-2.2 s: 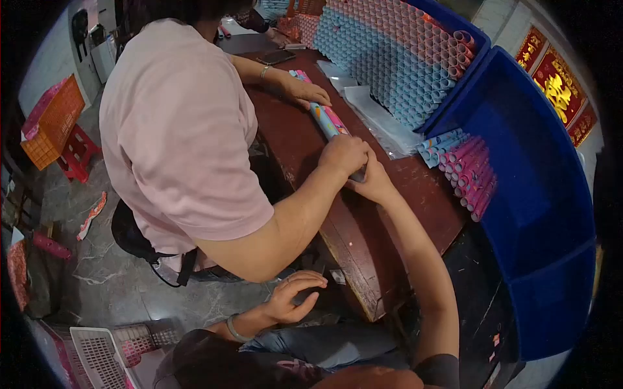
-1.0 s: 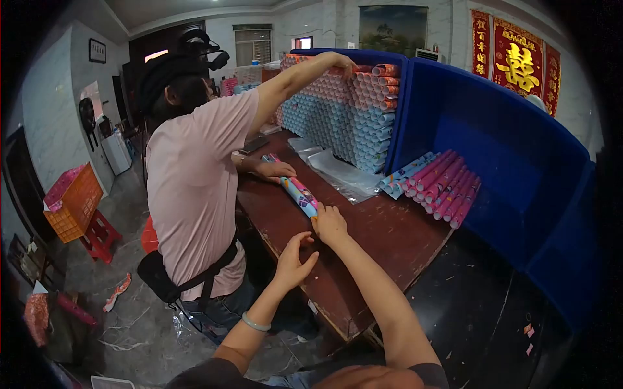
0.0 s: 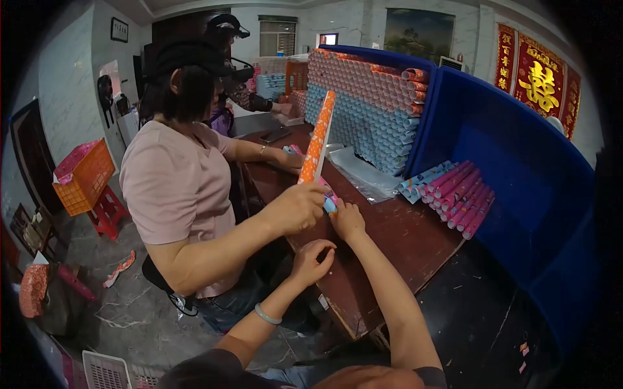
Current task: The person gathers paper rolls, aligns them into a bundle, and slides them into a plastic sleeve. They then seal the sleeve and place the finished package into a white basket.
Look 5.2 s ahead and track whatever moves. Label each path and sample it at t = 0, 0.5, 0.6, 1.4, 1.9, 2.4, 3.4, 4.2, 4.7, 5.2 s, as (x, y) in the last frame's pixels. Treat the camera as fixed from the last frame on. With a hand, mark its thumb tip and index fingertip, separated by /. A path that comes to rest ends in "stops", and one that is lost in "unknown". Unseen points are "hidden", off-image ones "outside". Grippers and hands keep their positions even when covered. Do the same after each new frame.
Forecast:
bundle of pink, blue and orange paper rolls: (322, 184) (317, 185) (318, 185) (317, 190) (333, 201) (310, 180) (310, 186) stops
left hand: (332, 250)/(332, 243) (331, 268)/(333, 259) (319, 278)/(318, 263) (346, 197)/(345, 190) (326, 216)/(321, 207) (296, 238)/(294, 221) (299, 234)/(298, 213) (302, 232)/(301, 211) (294, 232)/(293, 213) (301, 235)/(298, 213)
right hand: (331, 215)/(340, 201) (333, 216)/(341, 201) (335, 215)/(341, 201) (343, 215)/(348, 199) (327, 176)/(326, 190) (327, 219)/(339, 183) (318, 215)/(339, 201) (318, 217)/(340, 200) (319, 214)/(340, 200) (323, 213)/(340, 200)

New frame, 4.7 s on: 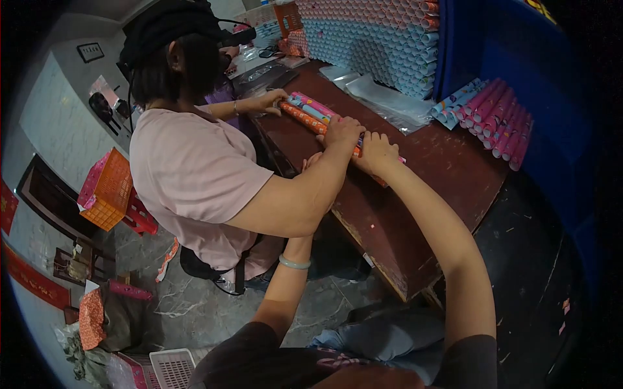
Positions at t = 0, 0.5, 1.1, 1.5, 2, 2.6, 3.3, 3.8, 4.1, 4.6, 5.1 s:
bundle of pink, blue and orange paper rolls: (334, 128) (335, 129) (333, 128) (333, 129) (358, 142) (423, 189) (472, 256) (473, 251) (469, 233) stops
left hand: (323, 184)/(318, 162) (332, 186)/(322, 162) (330, 186)/(320, 163) (336, 182)/(327, 155) (337, 185)/(326, 154) (382, 213)/(374, 178) (439, 254)/(455, 214) (430, 223)/(455, 194) (420, 205)/(442, 176) (415, 202)/(435, 171) (422, 201)/(443, 174)
right hand: (348, 157)/(368, 137) (352, 155)/(368, 137) (350, 155)/(366, 137) (350, 155)/(365, 138) (384, 177)/(397, 156) (461, 245)/(476, 217) (499, 315)/(520, 282) (495, 309)/(517, 278) (490, 293)/(511, 265) stops

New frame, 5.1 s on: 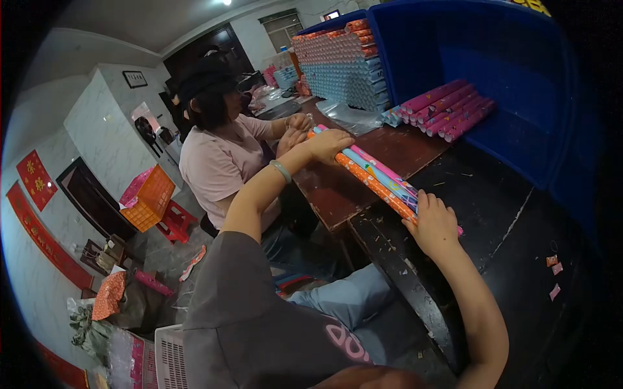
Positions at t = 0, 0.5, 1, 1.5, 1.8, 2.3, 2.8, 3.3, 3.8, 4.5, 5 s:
bundle of pink, blue and orange paper rolls: (372, 175) (364, 169) (362, 160) (365, 166) (369, 167) (377, 171) (374, 165) (389, 183) (447, 252) (430, 223) (430, 224)
clear plastic sleeve: (264, 118) (264, 118) (264, 118) (264, 118) (264, 118) (264, 118) (264, 118) (264, 118) (264, 118) (363, 154) (407, 204)
left hand: (344, 164)/(353, 144) (340, 161)/(346, 142) (337, 153)/(344, 135) (342, 158)/(350, 143) (344, 161)/(353, 146) (353, 168)/(362, 151) (349, 157)/(359, 139) (360, 176)/(371, 155) (415, 260)/(440, 220) (428, 260)/(455, 233) (399, 226)/(427, 192)
right hand: (407, 224)/(423, 193) (400, 215)/(414, 181) (397, 202)/(410, 170) (400, 212)/(415, 180) (403, 214)/(418, 182) (410, 218)/(425, 186) (409, 212)/(424, 180) (431, 239)/(446, 201) (482, 340)/(509, 298) (466, 303)/(488, 266) (515, 320)/(539, 301)

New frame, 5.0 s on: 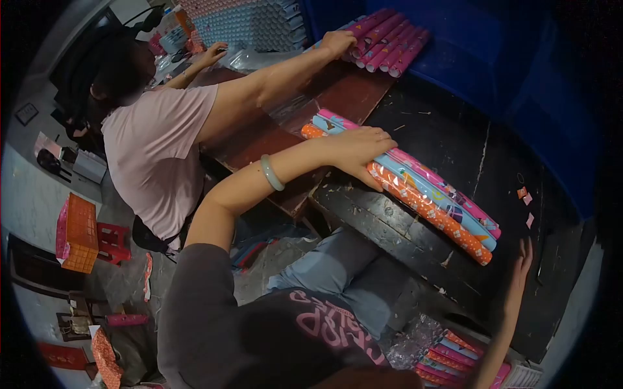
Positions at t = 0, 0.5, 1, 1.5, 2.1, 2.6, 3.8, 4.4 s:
bundle of pink, blue and orange paper rolls: (409, 181) (402, 181) (422, 207) (414, 207) (406, 202) stops
clear plastic sleeve: (401, 177) (409, 204) (482, 237) (479, 207) (430, 171) (403, 174) (404, 190) (403, 193)
left hand: (374, 189)/(396, 144) (476, 289)/(490, 261) (413, 219)/(442, 165) (406, 214)/(424, 166) (404, 210)/(414, 165) (403, 219)/(413, 166) stops
right hand: (510, 260)/(523, 237) (508, 290)/(503, 260) (494, 290)/(519, 270) (505, 304)/(506, 294) (494, 273)/(493, 273) (494, 281)/(495, 283) (498, 277)/(499, 276) (488, 284)/(486, 295)

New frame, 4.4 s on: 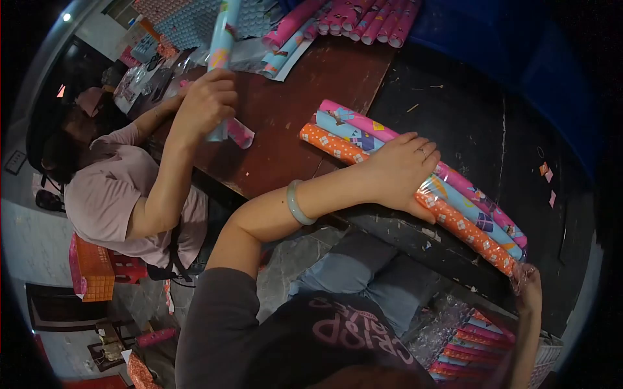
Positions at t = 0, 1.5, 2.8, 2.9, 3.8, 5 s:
bundle of pink, blue and orange paper rolls: (428, 185) (437, 284) (488, 326) (488, 326) (488, 326) hidden
clear plastic sleeve: (433, 189) (434, 292) (483, 324) (483, 324) (483, 324) hidden
left hand: (429, 215)/(435, 153) (390, 243)/(411, 243) (456, 318)/(454, 316) (463, 314)/(463, 312) (464, 301)/(472, 291) (433, 322)/(447, 315)
right hand: (518, 264)/(516, 275) (412, 368)/(406, 364) (459, 327)/(458, 322) (458, 326)/(455, 321) (457, 338)/(442, 330) (512, 239)/(517, 226)

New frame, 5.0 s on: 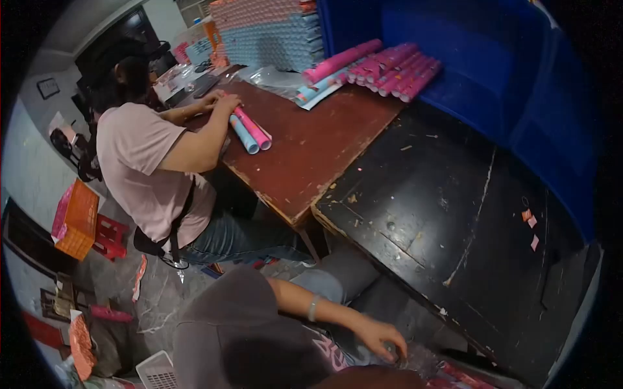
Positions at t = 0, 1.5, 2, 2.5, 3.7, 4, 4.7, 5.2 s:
second bundle of pink, blue and orange paper rolls: (243, 126) (241, 115) (255, 109) (253, 106) (257, 110) (259, 114) (260, 119) (280, 131)
left hand: (388, 360)/(406, 357) (231, 204)/(230, 195) (245, 212)/(246, 202) (255, 220)/(256, 208) (252, 222)/(251, 209) unknown
right hand: (491, 299)/(499, 286) (262, 140)/(271, 125) (283, 137)/(293, 123) (281, 137)/(294, 121) (285, 133)/(295, 122) (266, 136)/(289, 118) (270, 142)/(285, 127) (309, 165)/(321, 143)

